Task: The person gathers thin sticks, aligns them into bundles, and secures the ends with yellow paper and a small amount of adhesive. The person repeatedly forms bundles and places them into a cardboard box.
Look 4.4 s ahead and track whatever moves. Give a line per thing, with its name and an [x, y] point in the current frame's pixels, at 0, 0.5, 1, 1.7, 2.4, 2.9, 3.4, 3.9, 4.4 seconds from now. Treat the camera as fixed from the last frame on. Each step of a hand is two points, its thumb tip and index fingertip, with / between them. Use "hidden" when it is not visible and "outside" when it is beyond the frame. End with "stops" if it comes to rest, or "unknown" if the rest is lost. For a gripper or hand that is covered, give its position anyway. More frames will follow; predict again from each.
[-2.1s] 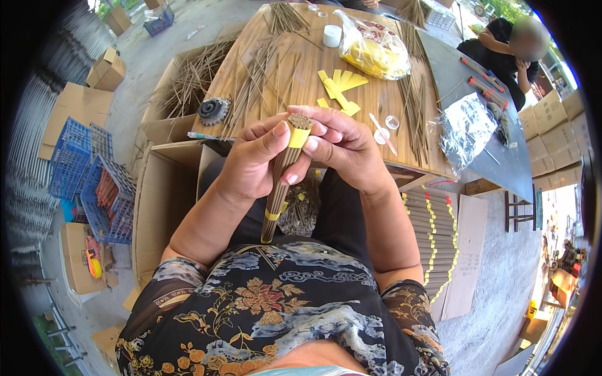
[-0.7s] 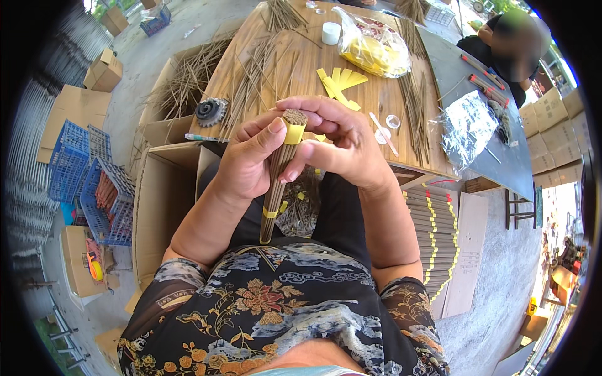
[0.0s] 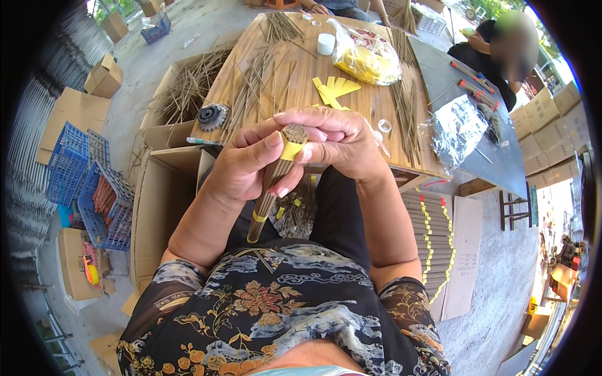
stick bundle with yellow paper bands: [269, 188] [252, 163] [246, 156] [265, 138] [281, 155] [302, 160] [202, 216] [215, 253] [277, 193]
left hand: [271, 134]/[315, 137] [214, 69]/[258, 62] [173, 55]/[202, 49] [246, 95]/[262, 100] [276, 86]/[283, 95] [300, 114]/[300, 95] [304, 124]/[305, 109] [302, 125]/[302, 112] [203, 186]/[216, 159]
right hand: [298, 152]/[280, 116] [301, 153]/[287, 123] [279, 213]/[271, 202] [314, 215]/[301, 208] [332, 176]/[329, 139] [277, 170]/[275, 126] [193, 232]/[203, 215] [202, 263]/[211, 249] [258, 200]/[277, 190]

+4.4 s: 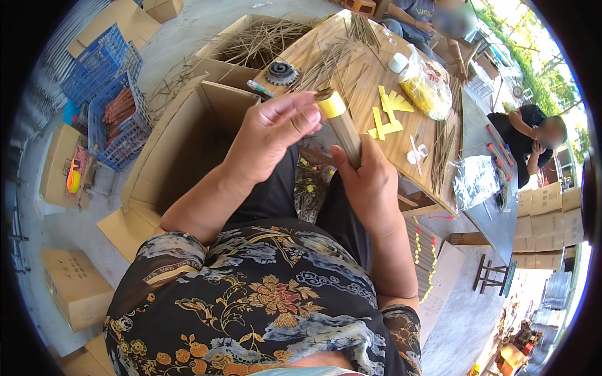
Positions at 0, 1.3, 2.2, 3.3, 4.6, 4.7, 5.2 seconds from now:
stick bundle with yellow paper bands: [354, 155] [336, 172] [338, 193] [356, 187] [338, 178] [336, 177] [336, 173]
left hand: [311, 112]/[322, 100] [320, 126]/[334, 127] [328, 127]/[327, 135] [298, 100]/[311, 117] [330, 85]/[337, 82] [332, 87]/[334, 82] [328, 86]/[327, 88]
right hand: [334, 154]/[353, 153] [317, 182]/[328, 174] [309, 193]/[312, 189] [332, 174]/[337, 182] [310, 164]/[326, 166] [316, 161]/[332, 162] [317, 159]/[334, 159]

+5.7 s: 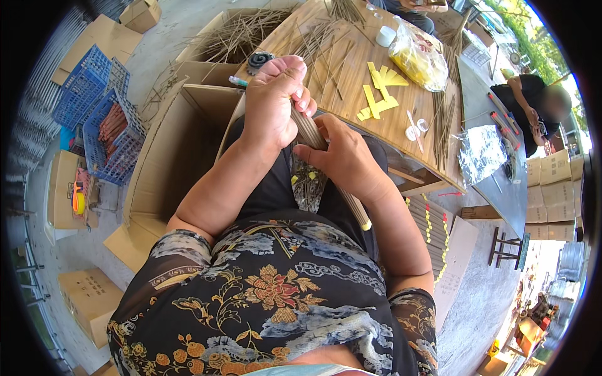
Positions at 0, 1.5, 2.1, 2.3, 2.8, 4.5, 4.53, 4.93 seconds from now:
stick bundle with yellow paper bands: [328, 160] [334, 161] [336, 160] [335, 165] [327, 151] [335, 166] [335, 166] [328, 146]
left hand: [304, 63]/[306, 63] [313, 72]/[314, 67] [253, 60]/[298, 44] [300, 77]/[299, 52] [301, 75]/[299, 78] [313, 75]/[314, 67] [314, 75]/[317, 65] [308, 75]/[300, 73]
right hand: [302, 149]/[319, 140] [304, 145]/[317, 141] [302, 147]/[313, 147] [300, 145]/[313, 144] [311, 135]/[322, 131] [301, 147]/[313, 145] [299, 153]/[311, 154] [317, 131]/[323, 125]

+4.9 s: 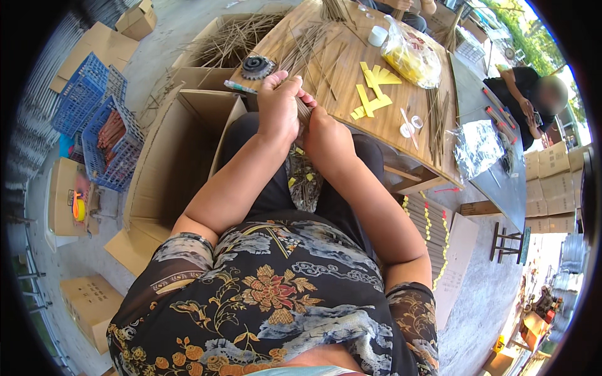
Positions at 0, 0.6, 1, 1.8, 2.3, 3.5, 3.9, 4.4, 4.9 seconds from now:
stick bundle with yellow paper bands: [322, 146] [344, 157] [332, 150] [325, 166] [326, 154] [322, 152] [322, 157] [321, 141] [311, 134]
left hand: [299, 76]/[292, 74] [286, 77]/[307, 80] [285, 64]/[292, 68] [271, 42]/[276, 71] [270, 42]/[301, 49] [262, 34]/[268, 59] [258, 38]/[265, 64] [252, 34]/[283, 43] [285, 50]/[291, 73]
right hand: [310, 131]/[316, 125] [310, 131]/[317, 134] [306, 153]/[325, 129] [304, 169]/[320, 179] [309, 157]/[322, 166] [306, 167]/[321, 169] [306, 175]/[317, 181] [308, 159]/[320, 167] [305, 161]/[314, 161]

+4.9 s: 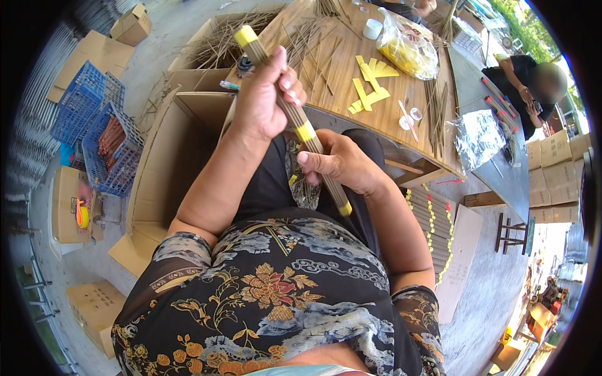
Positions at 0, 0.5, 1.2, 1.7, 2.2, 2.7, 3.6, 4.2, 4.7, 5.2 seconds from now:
stick bundle with yellow paper bands: [304, 130] [292, 123] [463, 201] [410, 284] [403, 292] [401, 293] hidden hidden hidden hidden
left hand: [274, 48]/[281, 70] [246, 42]/[255, 68] [363, 97]/[364, 93] [395, 158]/[391, 162] [397, 157]/[394, 160] [393, 146]/[388, 154] [210, 186]/[207, 185] [214, 203]/[214, 204] [244, 191]/[237, 191] [240, 193]/[233, 191]
right hand: [300, 157]/[310, 158] [299, 169]/[314, 171] [438, 207]/[435, 206] [406, 277]/[400, 287] [398, 284]/[395, 293] [400, 281]/[397, 282] [396, 161]/[398, 162] [396, 148]/[400, 149] [395, 147]/[400, 149] [391, 145]/[395, 148]

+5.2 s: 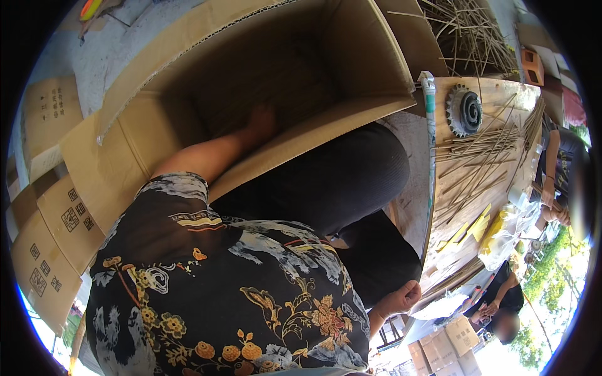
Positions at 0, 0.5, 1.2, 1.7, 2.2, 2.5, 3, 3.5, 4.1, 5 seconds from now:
bunch of loose thin sticks: hidden hidden hidden hidden hidden hidden [266, 97] [260, 90] [274, 112] [553, 211]
left hand: [279, 124]/[274, 112] [268, 109]/[262, 95] [270, 106]/[262, 91] [268, 105]/[266, 91] [268, 105]/[266, 101] [271, 107]/[267, 106] [272, 106]/[268, 104] [270, 100]/[273, 95] [270, 138]/[269, 126] unknown
right hand: [415, 282]/[414, 282] [414, 282]/[413, 282] [414, 281]/[412, 282] [413, 280]/[412, 282] [413, 280]/[412, 281] [413, 281]/[412, 282] [413, 280]/[412, 281] [410, 278]/[411, 278] [407, 279]/[409, 279] [466, 201]/[469, 197]

